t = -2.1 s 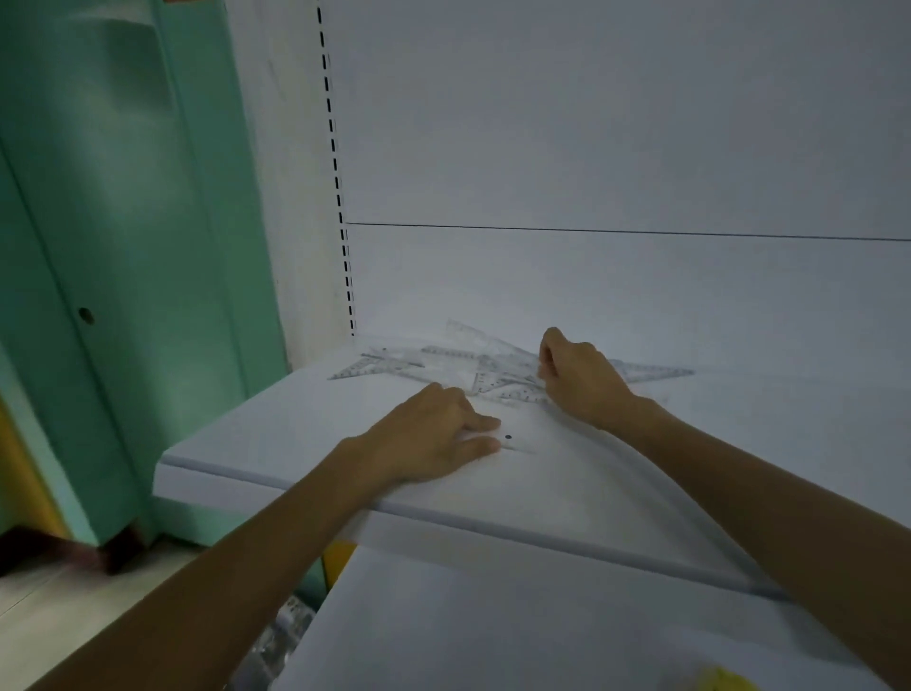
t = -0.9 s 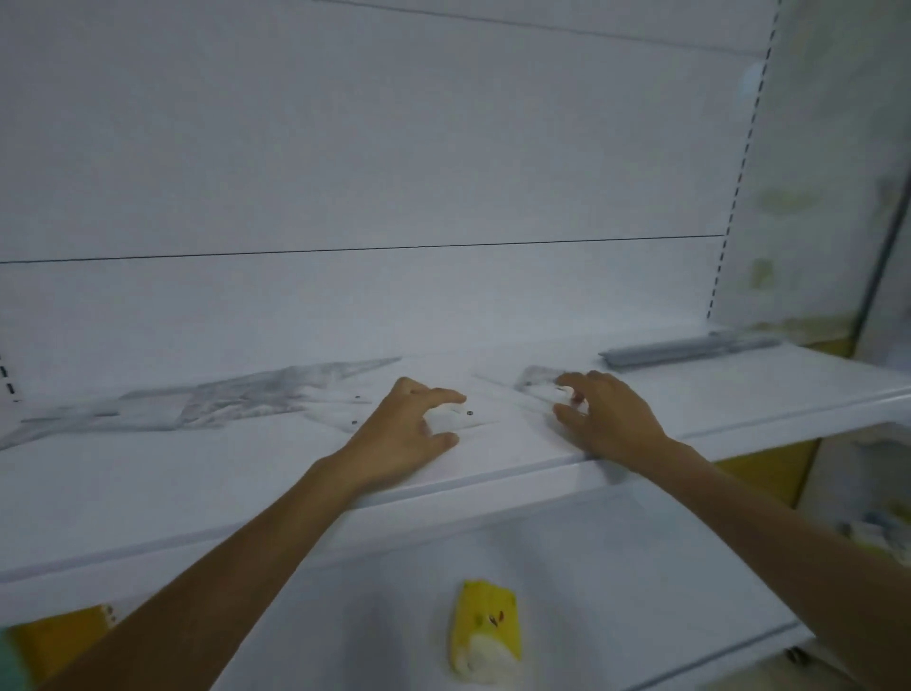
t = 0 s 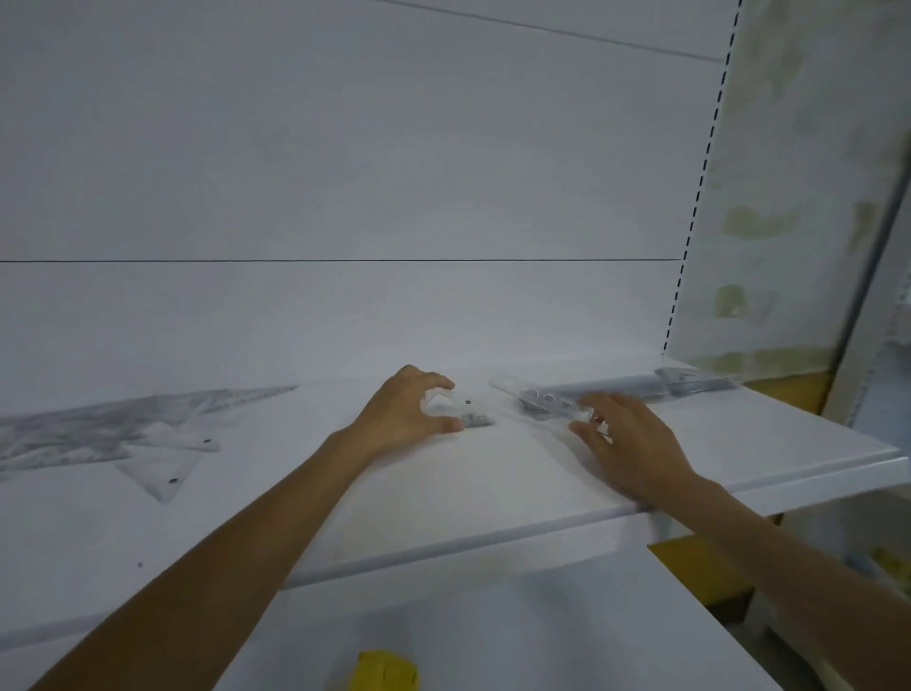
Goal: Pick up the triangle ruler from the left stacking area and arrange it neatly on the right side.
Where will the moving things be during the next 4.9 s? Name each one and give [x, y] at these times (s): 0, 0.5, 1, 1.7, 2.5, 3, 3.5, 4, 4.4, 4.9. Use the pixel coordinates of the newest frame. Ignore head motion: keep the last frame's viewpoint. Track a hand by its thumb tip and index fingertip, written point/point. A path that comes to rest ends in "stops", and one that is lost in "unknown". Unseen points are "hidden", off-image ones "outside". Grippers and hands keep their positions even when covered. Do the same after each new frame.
clear straight ruler: [562, 407] [563, 375] [577, 354] [598, 382] [594, 384] hidden hidden hidden hidden hidden
left hand: [463, 425]/[455, 387] [466, 427]/[461, 399] [487, 422]/[486, 403] [588, 449]/[570, 432] [555, 434]/[557, 433] [429, 488]/[420, 467] outside outside outside outside
right hand: [572, 418]/[577, 398] [564, 382]/[567, 365] [581, 361]/[575, 343] [603, 380]/[585, 368] [608, 391]/[591, 370] [479, 411]/[461, 377] [76, 514]/[70, 467] [119, 411]/[81, 385] [118, 425]/[85, 405] [66, 421]/[75, 420]

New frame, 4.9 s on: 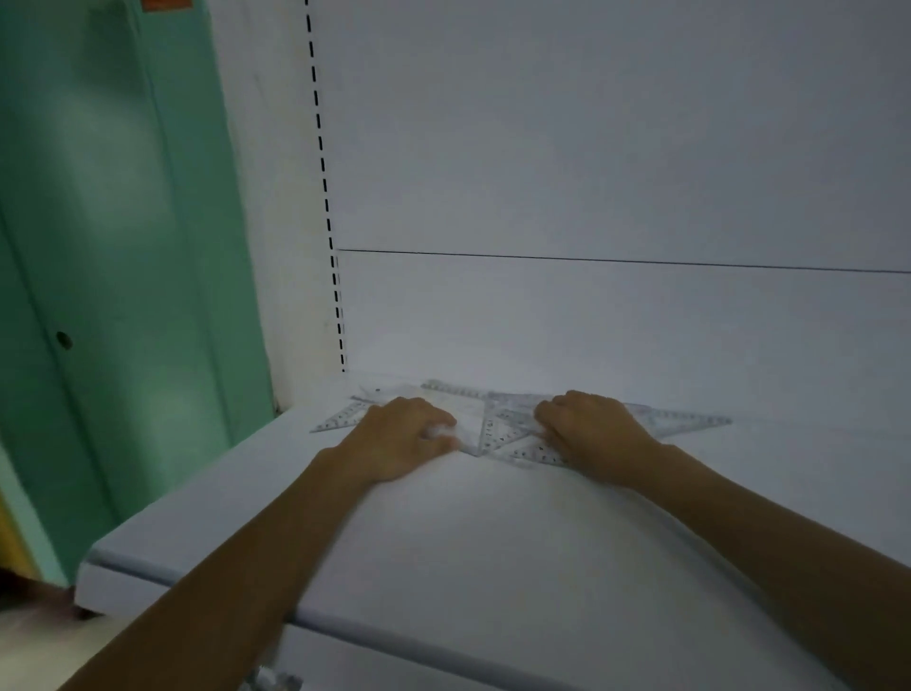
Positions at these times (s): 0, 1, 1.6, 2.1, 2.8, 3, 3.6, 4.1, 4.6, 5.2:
clear straight ruler: [430, 435] [495, 439] outside outside outside outside outside outside outside hidden
long clear triangle ruler: [538, 426] [679, 474] outside outside outside outside outside outside stops
left hand: [462, 437]/[457, 417] [504, 449]/[510, 413] outside outside outside outside outside outside outside outside
right hand: [546, 418]/[543, 416] [680, 475]/[673, 446] outside outside outside outside outside outside outside outside

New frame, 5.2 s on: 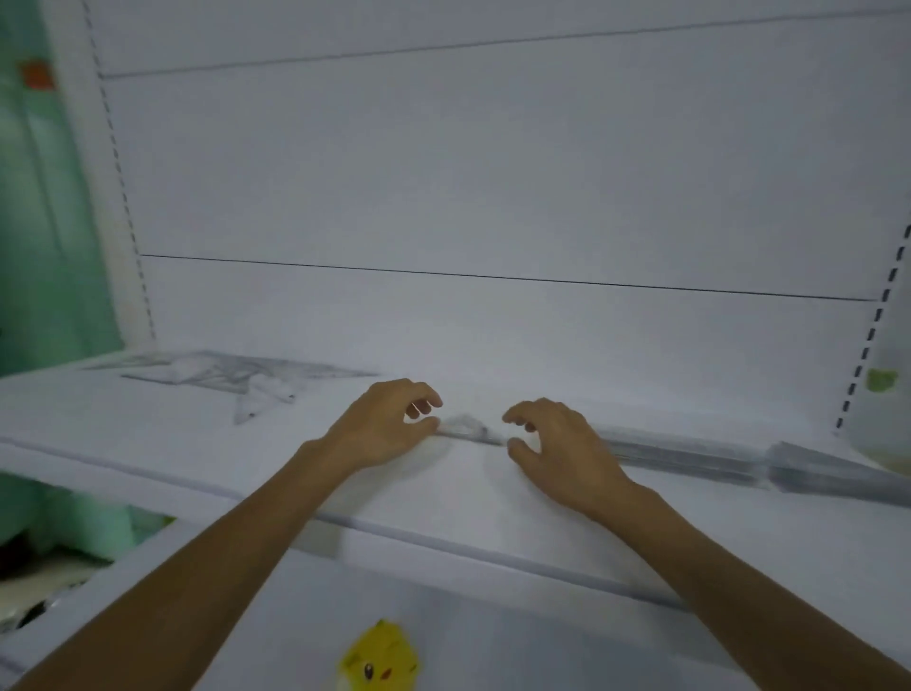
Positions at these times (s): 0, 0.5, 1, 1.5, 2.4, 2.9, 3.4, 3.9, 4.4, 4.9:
small clear triangle ruler: hidden hidden [164, 372] [164, 372] [142, 376] [119, 388] [112, 381] [154, 365] [269, 393] [429, 449]
clear straight ruler: hidden hidden hidden hidden [174, 351] [176, 350] [173, 345] [246, 327] [375, 393] [589, 471]
left hand: [438, 419]/[441, 409] [100, 434]/[119, 418] [104, 398]/[116, 389] [123, 377]/[130, 369] [136, 380]/[131, 372] [132, 390]/[133, 376] [129, 385]/[127, 370] [156, 369]/[181, 349] [274, 405]/[297, 388] [438, 468]/[447, 427]
right hand: [507, 431]/[499, 405] [203, 403]/[213, 384] [210, 370]/[217, 356] [210, 362]/[234, 361] [206, 358]/[207, 353] [204, 363]/[213, 359] [213, 358]/[218, 351] [262, 341]/[290, 337] [385, 403]/[410, 421] [603, 492]/[632, 496]

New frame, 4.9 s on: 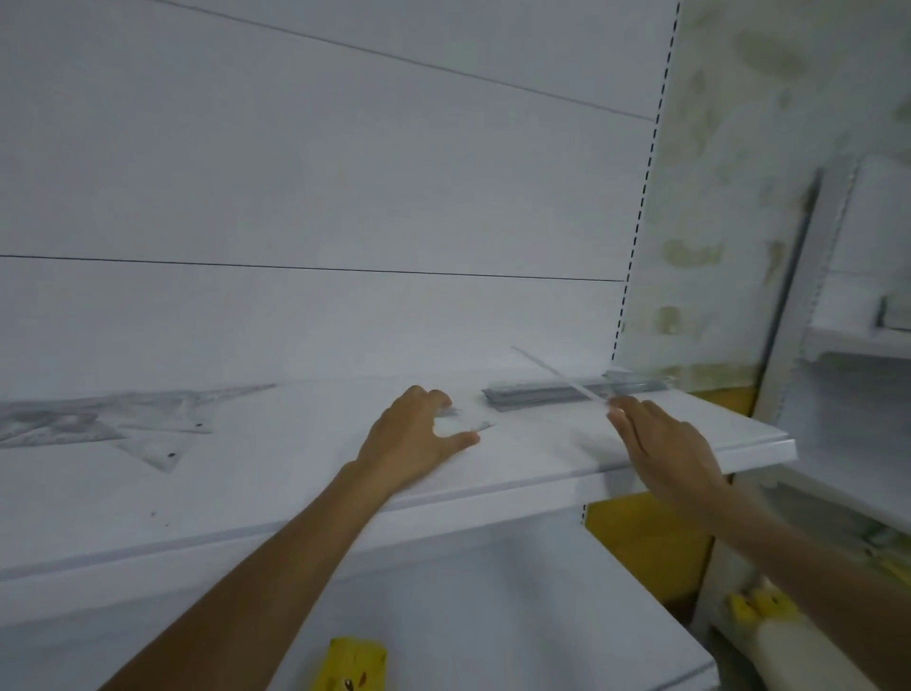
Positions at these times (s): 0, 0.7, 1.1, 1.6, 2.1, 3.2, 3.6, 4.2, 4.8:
small clear triangle ruler: [455, 422] [501, 409] [481, 393] [459, 404] [422, 389] [441, 402] [441, 402] hidden hidden
clear straight ruler: [595, 398] [608, 375] [581, 365] [559, 385] [566, 379] [566, 379] hidden hidden hidden
left hand: [478, 432]/[454, 403] [505, 420]/[510, 390] [487, 407]/[481, 375] [459, 422]/[448, 394] [422, 405]/[413, 382] [418, 392]/[409, 379] [199, 466]/[195, 453] outside [33, 415]/[34, 379]
right hand: [612, 406]/[610, 409] [620, 386]/[616, 385] [590, 371]/[584, 358] [565, 383]/[546, 374] [484, 418]/[469, 409] [475, 426]/[460, 420] [325, 409]/[313, 395] [156, 387]/[158, 370] [109, 406]/[119, 368]

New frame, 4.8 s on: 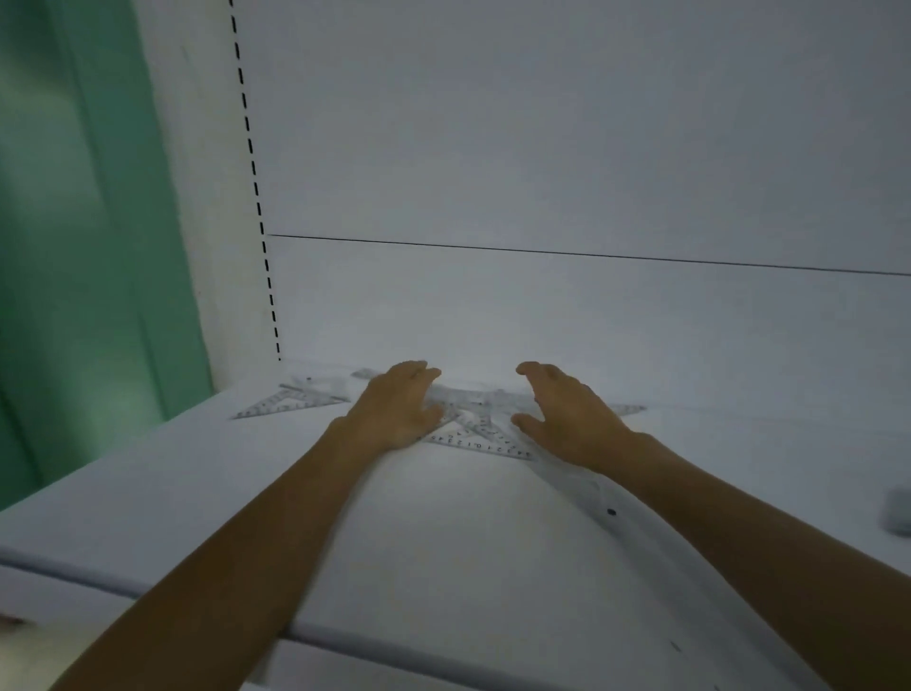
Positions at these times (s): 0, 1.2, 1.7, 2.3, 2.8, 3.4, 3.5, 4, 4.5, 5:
flexible clear straight ruler: [420, 389] [473, 362] [686, 372] outside outside outside outside outside outside hidden
clear straight ruler: hidden [664, 389] outside outside outside outside outside hidden hidden hidden
left hand: [444, 404]/[439, 365] [457, 372]/[452, 352] [662, 381]/[648, 364] outside outside outside outside outside outside outside
right hand: [511, 412]/[515, 368] [632, 401]/[632, 361] outside outside outside outside outside outside outside outside

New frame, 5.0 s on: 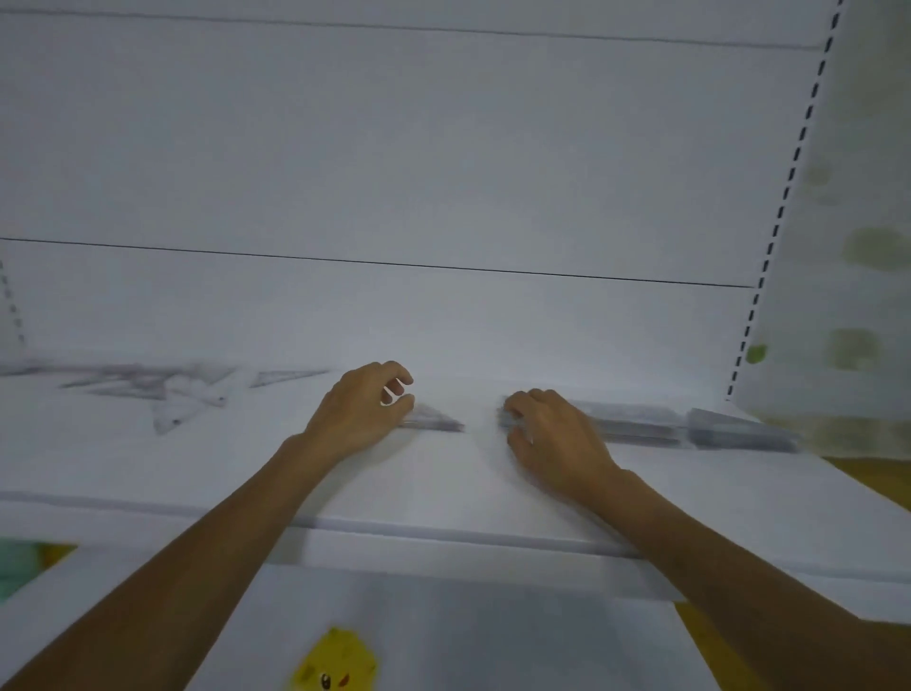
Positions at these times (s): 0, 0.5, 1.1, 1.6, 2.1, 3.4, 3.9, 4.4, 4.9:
small clear triangle ruler: hidden hidden outside outside [11, 366] [38, 358] [168, 374] [346, 419] [408, 399]
straight ruler with bold black numbers: hidden hidden [84, 369] [84, 369] [92, 361] [142, 411] [300, 459] [531, 506] [587, 434]
left hand: [410, 395]/[413, 385] outside outside outside [8, 364]/[19, 357] [37, 355]/[49, 347] [182, 378]/[170, 377] [354, 427]/[386, 411] [416, 387]/[424, 391]
right hand: [514, 418]/[504, 399] [107, 396]/[113, 371] [94, 369]/[107, 360] [109, 346]/[119, 331] [107, 361]/[117, 360] [146, 416]/[180, 386] [295, 457]/[328, 430] [517, 505]/[545, 474] [579, 458]/[598, 430]

